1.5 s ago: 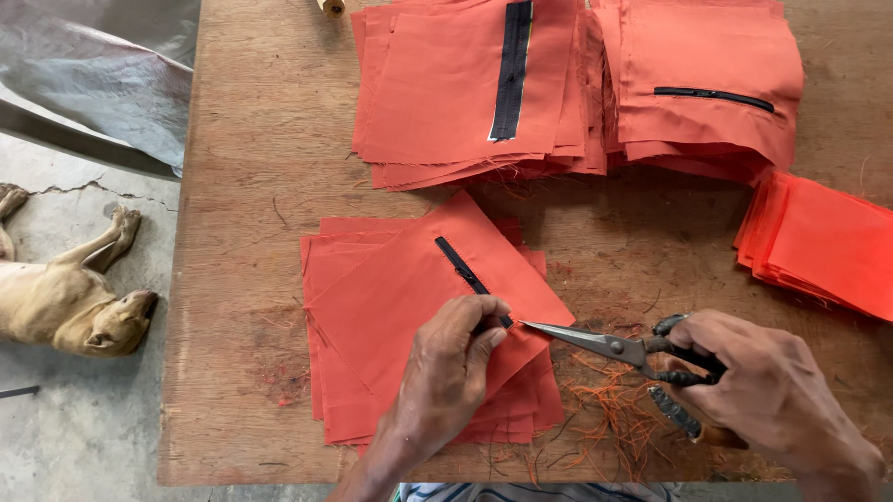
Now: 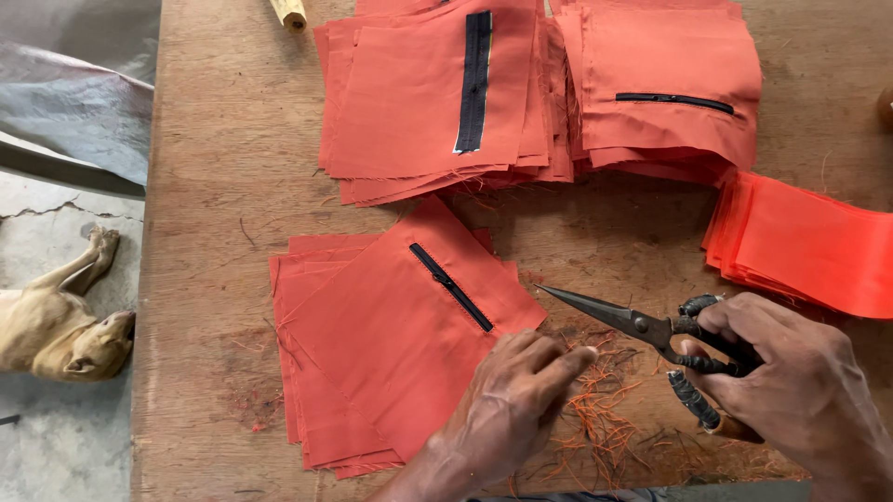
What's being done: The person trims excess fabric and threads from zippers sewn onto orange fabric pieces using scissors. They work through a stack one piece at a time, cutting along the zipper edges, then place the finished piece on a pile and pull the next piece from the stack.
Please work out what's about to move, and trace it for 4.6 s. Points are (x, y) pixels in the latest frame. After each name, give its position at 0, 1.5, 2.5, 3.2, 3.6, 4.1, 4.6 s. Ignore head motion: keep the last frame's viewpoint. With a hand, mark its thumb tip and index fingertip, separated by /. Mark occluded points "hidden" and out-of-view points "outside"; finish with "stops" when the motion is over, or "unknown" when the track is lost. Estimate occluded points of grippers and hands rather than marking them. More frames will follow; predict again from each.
large metal scissors with wrapped handles: (647, 328) (644, 335) (600, 351) (574, 339) (564, 336) (563, 314) (556, 302)
orange fabric piece with black zipper: (407, 323) (396, 306) (407, 351) (413, 352) stops
left hand: (569, 383)/(590, 353) (457, 355)/(452, 346) (440, 296)/(438, 285) (463, 326)/(449, 310) (470, 272)/(453, 272) (453, 257)/(445, 264) (455, 261)/(445, 268)
right hand: (686, 360)/(705, 325) (677, 365)/(705, 332) (648, 388)/(656, 340) (632, 374)/(626, 328) (626, 366)/(616, 325) (616, 352)/(620, 310) (601, 340)/(602, 289)

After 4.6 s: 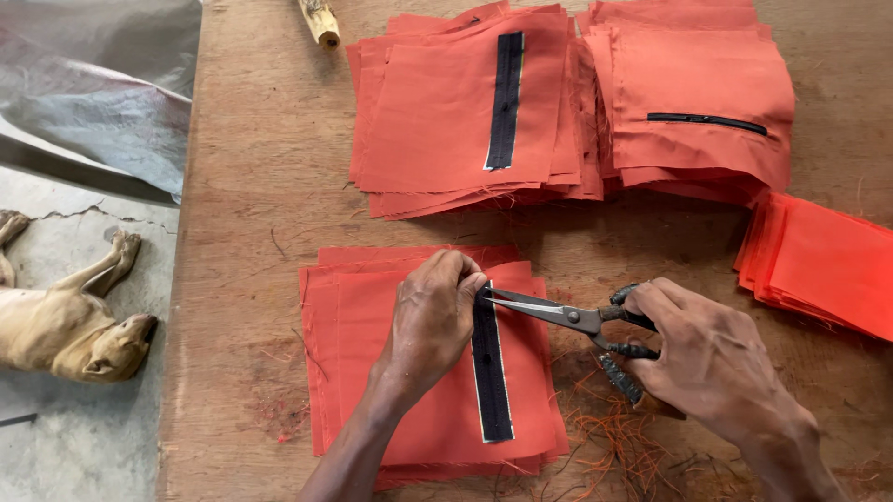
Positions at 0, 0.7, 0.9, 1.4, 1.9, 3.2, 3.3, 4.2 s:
large metal scissors with wrapped handles: (582, 319) (622, 310) (633, 323) (637, 344) (635, 379) (612, 370) (615, 368) (604, 358)
orange fabric piece with black zipper: (444, 363) (466, 381) (471, 386) (465, 388) (458, 380) stops
left hand: (482, 276)/(472, 283) (595, 419)/(592, 411) (544, 400)/(543, 364) (526, 382)/(515, 376) (498, 346)/(490, 354) (493, 337)/(491, 335) (495, 336)/(494, 334) (487, 325)/(483, 325)
right hand: (629, 360)/(630, 308) (674, 355)/(688, 322) (687, 371)/(697, 326) (697, 392)/(702, 344) (688, 433)/(703, 384) (670, 408)/(672, 350) (672, 413)/(675, 354) (669, 399)/(662, 351)

